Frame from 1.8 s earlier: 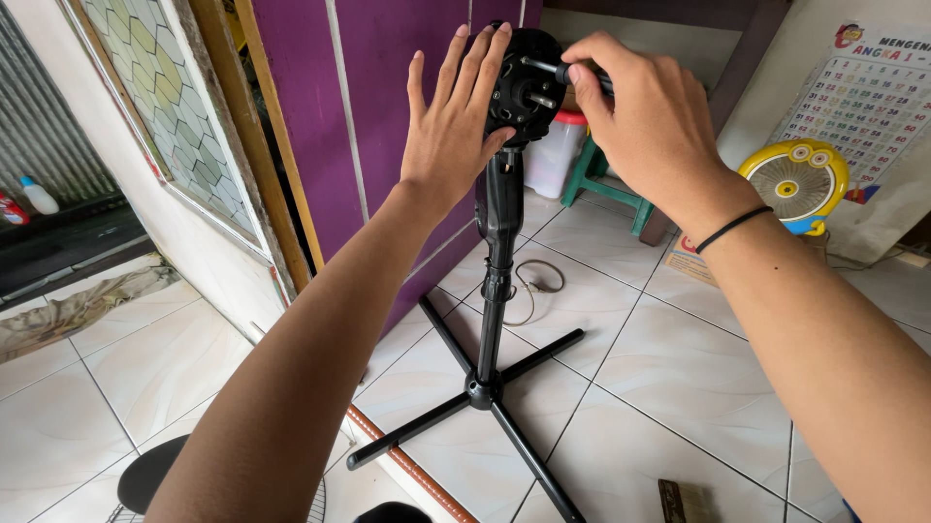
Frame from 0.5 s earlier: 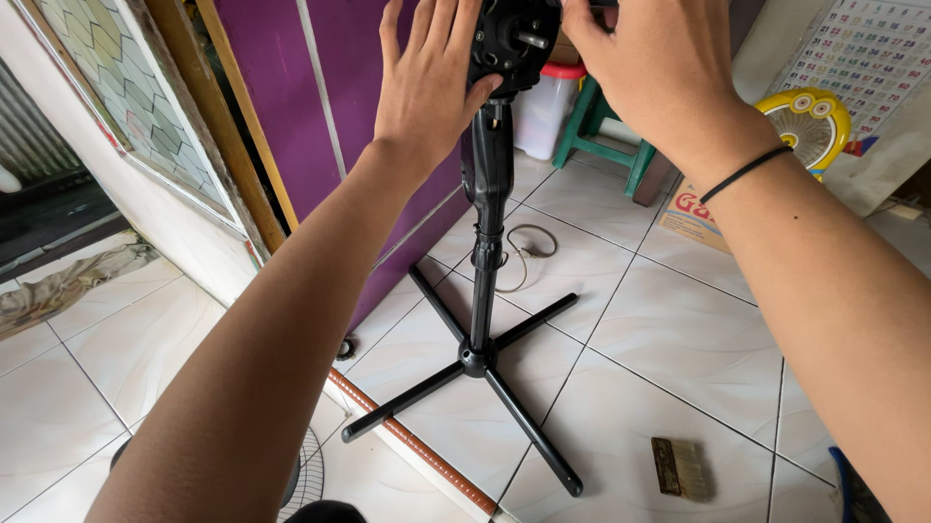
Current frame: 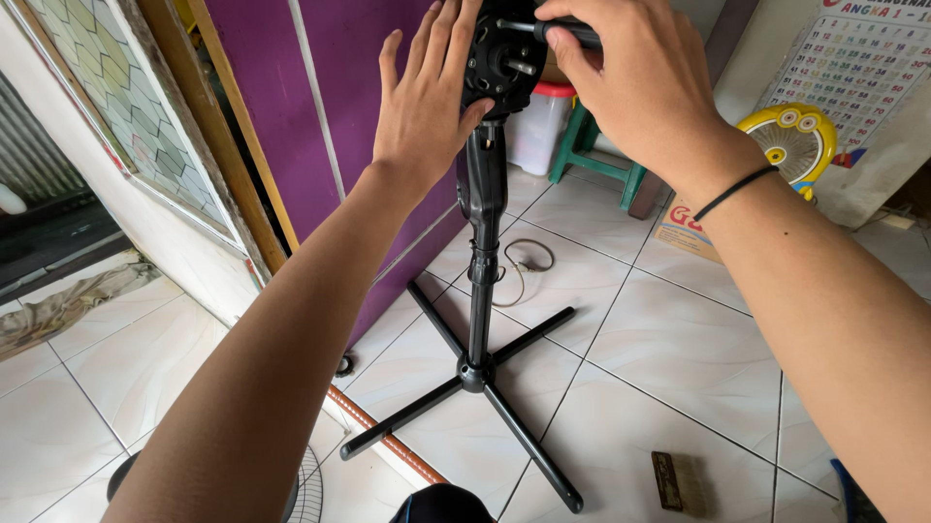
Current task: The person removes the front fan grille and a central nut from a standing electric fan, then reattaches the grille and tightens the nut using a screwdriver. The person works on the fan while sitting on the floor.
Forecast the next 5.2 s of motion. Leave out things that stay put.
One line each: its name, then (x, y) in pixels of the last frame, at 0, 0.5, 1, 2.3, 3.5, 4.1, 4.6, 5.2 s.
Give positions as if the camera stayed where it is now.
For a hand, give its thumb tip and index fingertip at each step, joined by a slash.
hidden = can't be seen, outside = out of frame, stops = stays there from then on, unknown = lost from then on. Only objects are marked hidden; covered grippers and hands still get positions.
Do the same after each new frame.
black-handled screwdriver: (556, 32) (550, 35) (546, 22) (552, 32) (554, 23) (546, 53) (546, 60) (546, 62)
right hand: (553, 34)/(556, 16) (557, 34)/(556, 23) (542, 19)/outside (534, 30)/(539, 22) (553, 4)/(577, 5) (550, 40)/(561, 34) (555, 55)/(558, 45) (558, 58)/(559, 49)

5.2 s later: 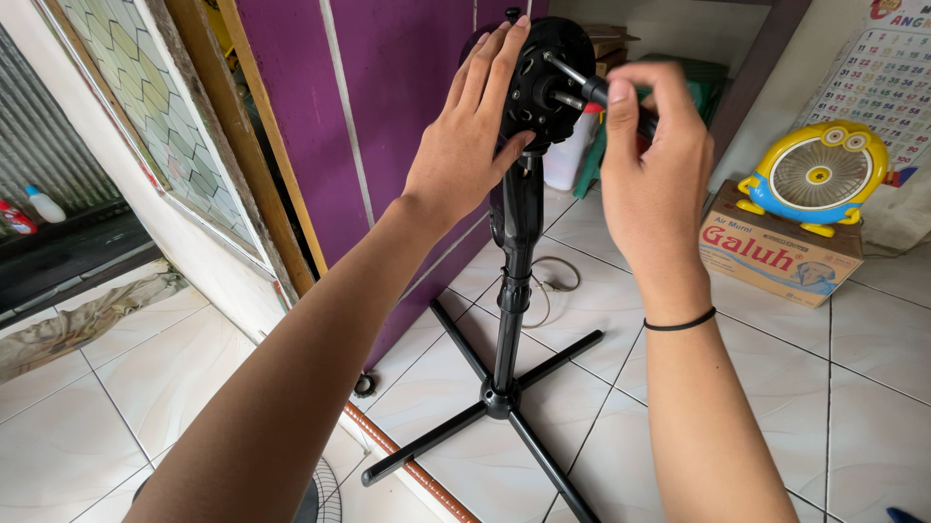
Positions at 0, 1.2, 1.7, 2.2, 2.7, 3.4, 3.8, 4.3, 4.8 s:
black-handled screwdriver: (599, 93) (604, 89) (605, 89) (612, 79) (618, 71) (600, 67) (583, 61) (591, 63) (601, 63)
right hand: (613, 89)/(614, 80) (611, 89)/(613, 76) (617, 89)/(613, 75) (628, 59)/(627, 62) (615, 80)/(638, 62) (593, 81)/(568, 45) (592, 80)/(565, 51) stops

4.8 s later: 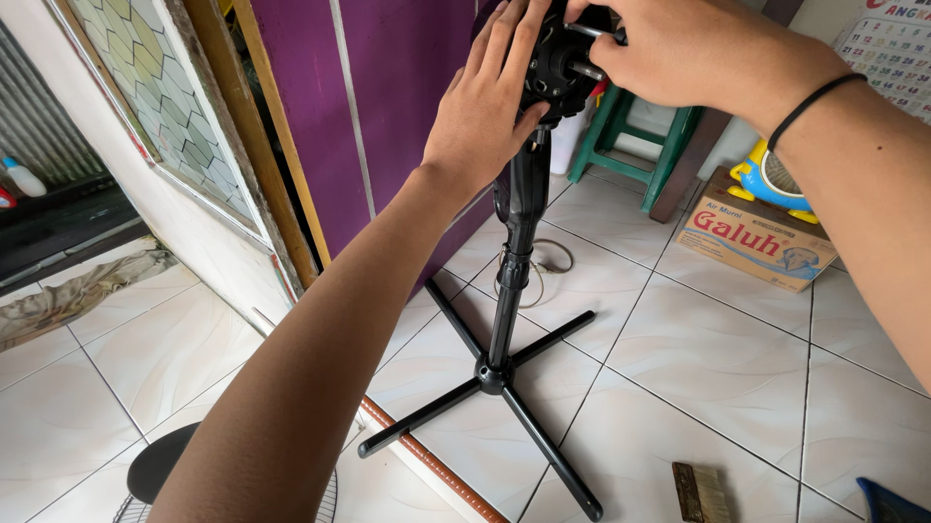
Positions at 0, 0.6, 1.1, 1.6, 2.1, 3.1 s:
black-handled screwdriver: (611, 36) (621, 45) (611, 34) (616, 40) (606, 40) (634, 38)
left hand: (544, 106)/outside (545, 106)/(538, 2) (544, 106)/(538, 3) (545, 108)/(539, 6) (544, 107)/(537, 9) (532, 108)/(522, 8)
right hand: (598, 47)/(576, 20) (621, 32)/(620, 66) (612, 37)/(630, 62) (592, 48)/(588, 27) (599, 48)/(613, 74) (640, 55)/(653, 79)

